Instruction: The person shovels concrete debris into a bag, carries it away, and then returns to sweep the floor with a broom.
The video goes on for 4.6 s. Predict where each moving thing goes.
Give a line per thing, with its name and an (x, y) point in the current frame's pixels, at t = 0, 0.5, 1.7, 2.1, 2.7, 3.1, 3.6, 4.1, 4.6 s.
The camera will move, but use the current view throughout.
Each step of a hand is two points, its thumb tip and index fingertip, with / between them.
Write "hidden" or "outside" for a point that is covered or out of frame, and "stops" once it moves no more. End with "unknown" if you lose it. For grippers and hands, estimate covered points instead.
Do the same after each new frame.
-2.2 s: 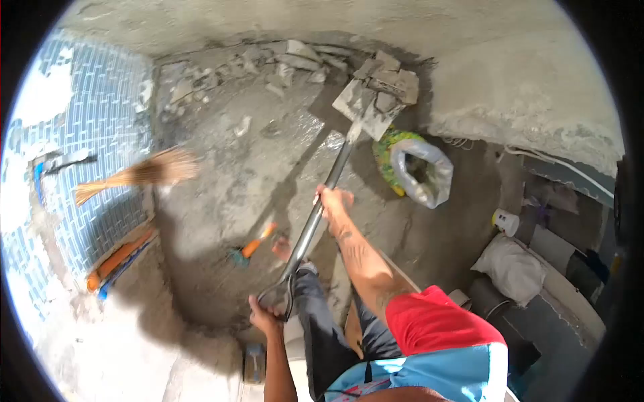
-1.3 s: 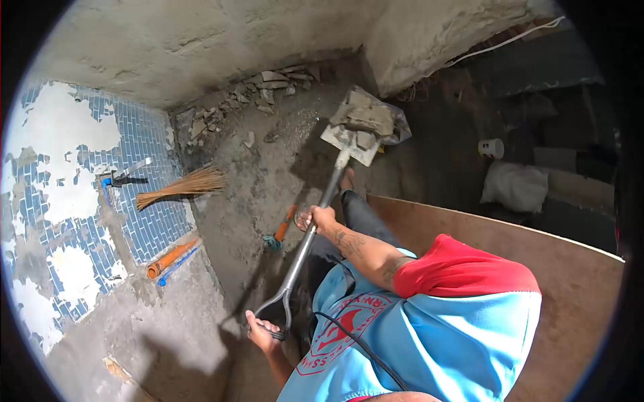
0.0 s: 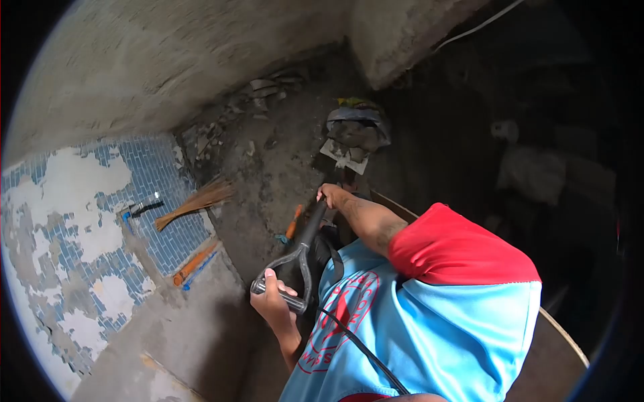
metal shovel with D-handle: (321, 206) (323, 197) (274, 186) (223, 115) (212, 69) stops
green and yellow plastic sack: (358, 119) (358, 119) (358, 119) (358, 119) (358, 119) (358, 119) (358, 119) (364, 117) (369, 112)
left hand: (267, 272)/(275, 280) (290, 249)/(297, 257) (155, 261)/(164, 262) (192, 106)/(185, 93) (190, 15)/(188, 8) (322, 117)/(320, 109) (332, 121)/(333, 120) (334, 121)/(333, 120) (344, 101)/(340, 100)
right hand: (318, 192)/(318, 194) (326, 180)/(327, 180) (268, 167)/(270, 173) (279, 130)/(276, 134) (398, 162)/(396, 167) (382, 157)/(382, 158) (376, 146)/(378, 149) (374, 147)/(374, 151) (387, 135)/(389, 142)

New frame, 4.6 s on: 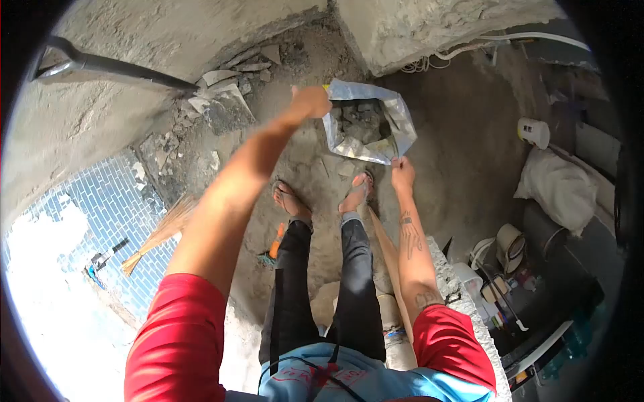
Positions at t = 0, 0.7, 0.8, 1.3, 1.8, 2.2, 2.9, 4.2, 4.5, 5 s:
metal shovel with D-handle: (136, 71) (175, 59) (165, 50) (142, 2) (156, 210) (224, 297) (268, 233) (270, 236) (281, 255) (329, 251)
green and yellow plastic sack: (367, 122) (345, 134) stops
right hand: (394, 157)/(397, 165) (381, 308)/(374, 317) (373, 327)/(367, 325) (341, 332)/(346, 322) (336, 297)/(346, 273) (251, 291)/(269, 288) (246, 256)/(246, 259) (233, 277)/(237, 279) (252, 300)/(253, 302) (308, 272)/(307, 273)

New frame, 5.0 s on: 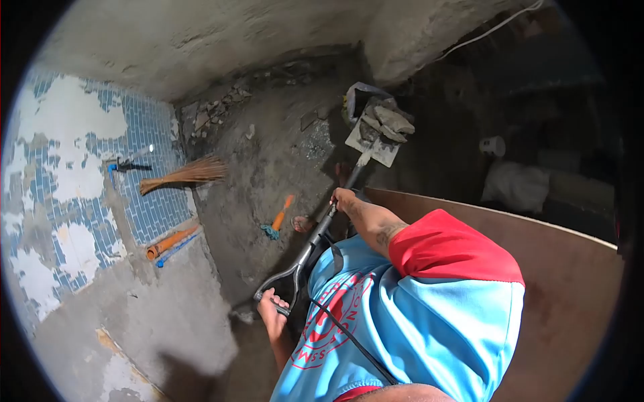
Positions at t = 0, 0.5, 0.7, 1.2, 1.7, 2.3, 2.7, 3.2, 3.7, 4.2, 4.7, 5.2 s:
metal shovel with D-handle: (340, 199) (347, 168) (372, 142) (394, 120) (291, 154) (266, 136) (282, 130) (282, 121) (256, 154) (228, 172) (236, 232) (239, 179)
green and yellow plastic sack: (364, 102) (364, 102) (364, 102) (364, 102) (364, 102) (364, 102) (357, 112) (373, 105) (361, 104) (350, 111) stops
left hand: (271, 289)/(270, 298) (305, 229)/(311, 240) (399, 133)/(393, 134) (488, 78)/(448, 81) (178, 261)/(182, 240) (222, 165)/(216, 171) (237, 141)/(235, 148) (244, 139)/(239, 144) (219, 201)/(215, 204) (212, 227)/(206, 230) (224, 293)/(226, 296) (252, 239)/(258, 241)
right hand: (332, 192)/(332, 192) (333, 162)/(333, 163) (343, 140)/(348, 139) (349, 124)/(351, 127) (285, 136)/(286, 156) (372, 146)/(375, 150) (377, 125)/(381, 128) (406, 117)/(410, 117) (340, 121)/(341, 118) (364, 131)/(368, 127) (242, 217)/(242, 227) (250, 185)/(251, 185)

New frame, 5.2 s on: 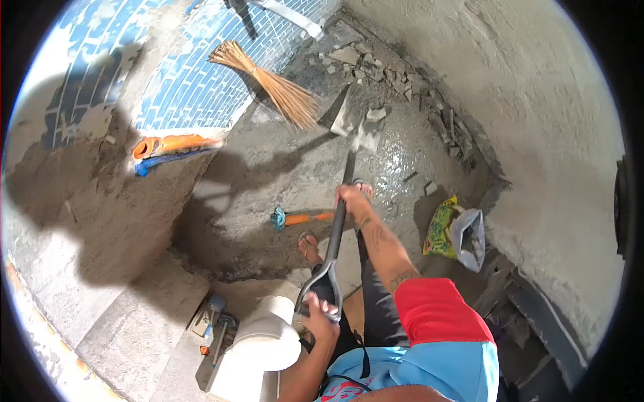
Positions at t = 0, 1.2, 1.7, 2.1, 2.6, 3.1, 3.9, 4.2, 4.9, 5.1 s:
metal shovel with D-handle: (345, 191) (334, 255) (389, 303) (407, 291) (396, 301) (411, 315) (430, 312) (427, 310) (493, 320) (494, 295)
left hand: (312, 295)/(314, 301) (243, 327)/(244, 333) (273, 333)/(270, 337) (303, 337)/(300, 344) (303, 357)/(301, 362) (309, 378)/(306, 383) (358, 387)/(354, 390) (369, 400)/(364, 400) (486, 371)/(475, 381) (543, 347)/(526, 353)
right hand: (335, 193)/(336, 196) (325, 249)/(330, 248) (380, 282)/(379, 284) (398, 275)/(398, 274) (379, 285)/(377, 286) (394, 298)/(394, 302) (413, 298)/(412, 301) (400, 286)/(401, 291) (466, 287)/(457, 292) (447, 278)/(446, 280)

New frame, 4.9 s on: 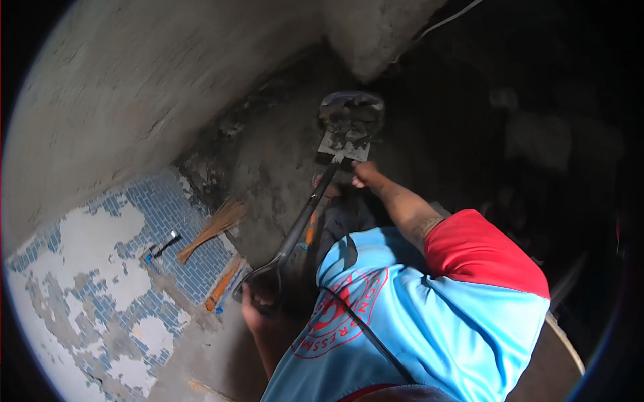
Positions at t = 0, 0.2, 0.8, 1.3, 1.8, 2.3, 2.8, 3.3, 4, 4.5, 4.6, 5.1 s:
metal shovel with D-handle: (310, 206) (311, 181) (302, 147) (352, 120) (325, 152) (311, 184) (322, 219) (259, 210) (267, 197) (265, 226) (275, 235) (319, 244)
green and yellow plastic sack: (353, 108) (353, 108) (365, 110) (366, 117) (359, 118) (353, 116) (362, 118) (360, 122) (355, 118) (360, 118) stops
left hand: (241, 286)/(250, 292) (207, 270)/(222, 271) (186, 156)/(187, 154) (302, 55)/(285, 69) (203, 219)/(203, 229) (200, 260)/(204, 266) (186, 273)/(191, 276) (168, 282)/(172, 284) (215, 248)/(226, 246) (240, 254)/(251, 253) (262, 266)/(273, 266) (329, 310)/(333, 308)
right hand: (353, 164)/(353, 176) (389, 145)/(391, 145) (378, 133)/(380, 133) (384, 145)/(385, 145) (357, 102)/(361, 101) (359, 100)/(355, 97) (379, 93)/(381, 94) (381, 154)/(378, 158) (380, 142)/(382, 147) (313, 185)/(313, 202) (292, 196)/(293, 218) (323, 243)/(325, 244)

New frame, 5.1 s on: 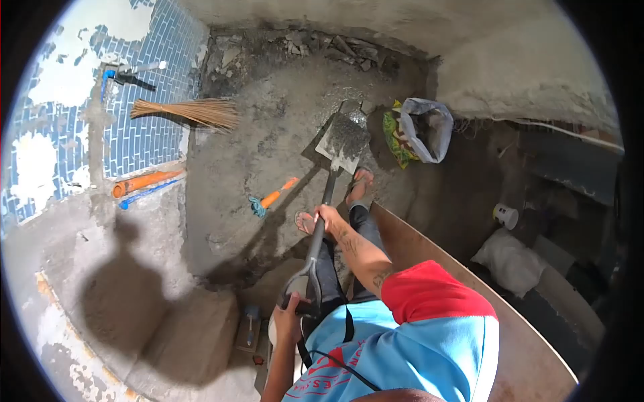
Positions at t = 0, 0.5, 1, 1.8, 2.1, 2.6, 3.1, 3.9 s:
metal shovel with D-handle: (324, 206) (331, 209) (373, 119) (337, 157) (331, 182) (330, 209) (344, 211) (437, 150)
left hand: (295, 295)/(297, 295) (305, 306)/(308, 311) (375, 194)/(377, 196) (292, 248)/(294, 248) (279, 280)/(277, 284) (244, 306)/(242, 312) (252, 294)/(249, 302) (338, 146)/(290, 113)
right hand: (314, 211)/(317, 213) (322, 221)/(324, 223) (367, 125)/(367, 126) (331, 165)/(333, 165) (327, 186)/(326, 185) (319, 194)/(319, 197) (326, 197)/(328, 199) (404, 154)/(396, 168)

